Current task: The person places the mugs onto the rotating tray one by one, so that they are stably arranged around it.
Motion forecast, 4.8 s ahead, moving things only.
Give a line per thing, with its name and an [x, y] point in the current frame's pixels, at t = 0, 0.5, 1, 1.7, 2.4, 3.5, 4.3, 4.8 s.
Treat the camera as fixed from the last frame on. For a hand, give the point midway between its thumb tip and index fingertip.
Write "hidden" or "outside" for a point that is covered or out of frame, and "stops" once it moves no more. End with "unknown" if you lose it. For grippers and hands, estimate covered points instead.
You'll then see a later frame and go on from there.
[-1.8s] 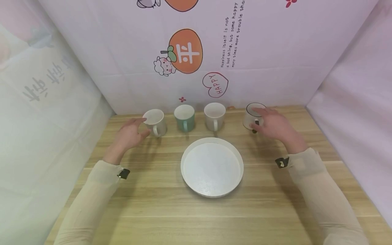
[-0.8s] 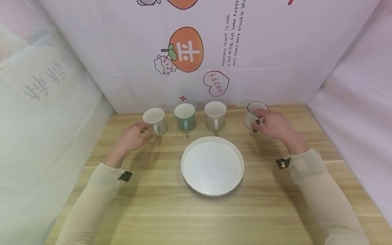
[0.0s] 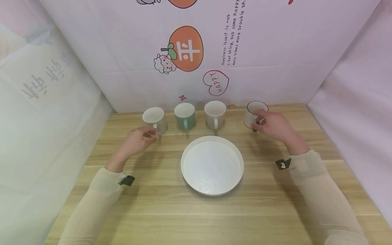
left hand: [161, 134] [164, 137] [167, 139] [172, 143] [176, 148] [183, 154] [185, 156] [186, 156]

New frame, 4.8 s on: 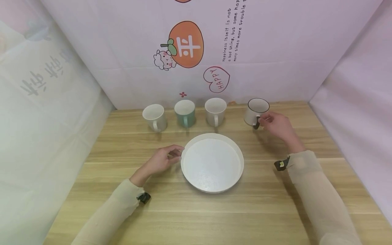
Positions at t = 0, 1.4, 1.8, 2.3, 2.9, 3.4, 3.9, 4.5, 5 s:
white mug with black rim and handle: [257, 112] [258, 112] [258, 112] [258, 112] [257, 112] [257, 112] [255, 113] [252, 115] [250, 115]

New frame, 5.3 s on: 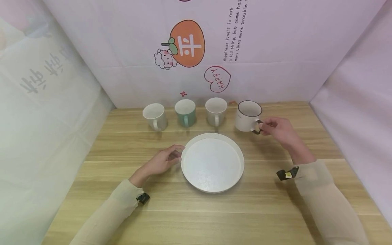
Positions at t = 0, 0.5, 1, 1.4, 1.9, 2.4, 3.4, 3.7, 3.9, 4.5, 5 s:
white mug with black rim and handle: [248, 116] [243, 118] [235, 121] [227, 125] [218, 132] [208, 137] [199, 144] [198, 145] stops
right hand: [264, 125] [260, 126] [254, 129] [248, 133] [238, 137] [230, 142] [220, 149] [219, 150] [219, 151] [220, 150] [219, 144]

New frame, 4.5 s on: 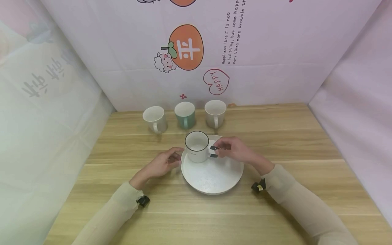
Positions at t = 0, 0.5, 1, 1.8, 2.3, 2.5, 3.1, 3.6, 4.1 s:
white mug with black rim and handle: [197, 147] [196, 148] [196, 149] [196, 149] [195, 150] [195, 150] [194, 152] stops
right hand: [219, 151] [218, 146] [217, 141] [217, 137] [221, 133] [223, 132] [228, 130] [229, 129] [230, 128]

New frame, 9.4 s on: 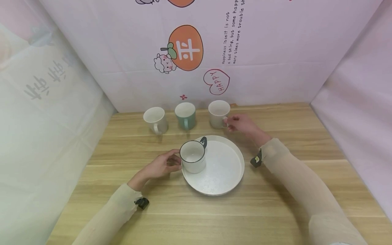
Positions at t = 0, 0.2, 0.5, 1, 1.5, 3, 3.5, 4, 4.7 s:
plain off-white mug: [219, 114] [219, 114] [219, 114] [219, 114] [222, 115] [225, 121] [224, 127] [221, 134] [216, 141]
right hand: [229, 121] [230, 121] [230, 121] [230, 121] [233, 121] [240, 131] [241, 137] [239, 144] [236, 151]

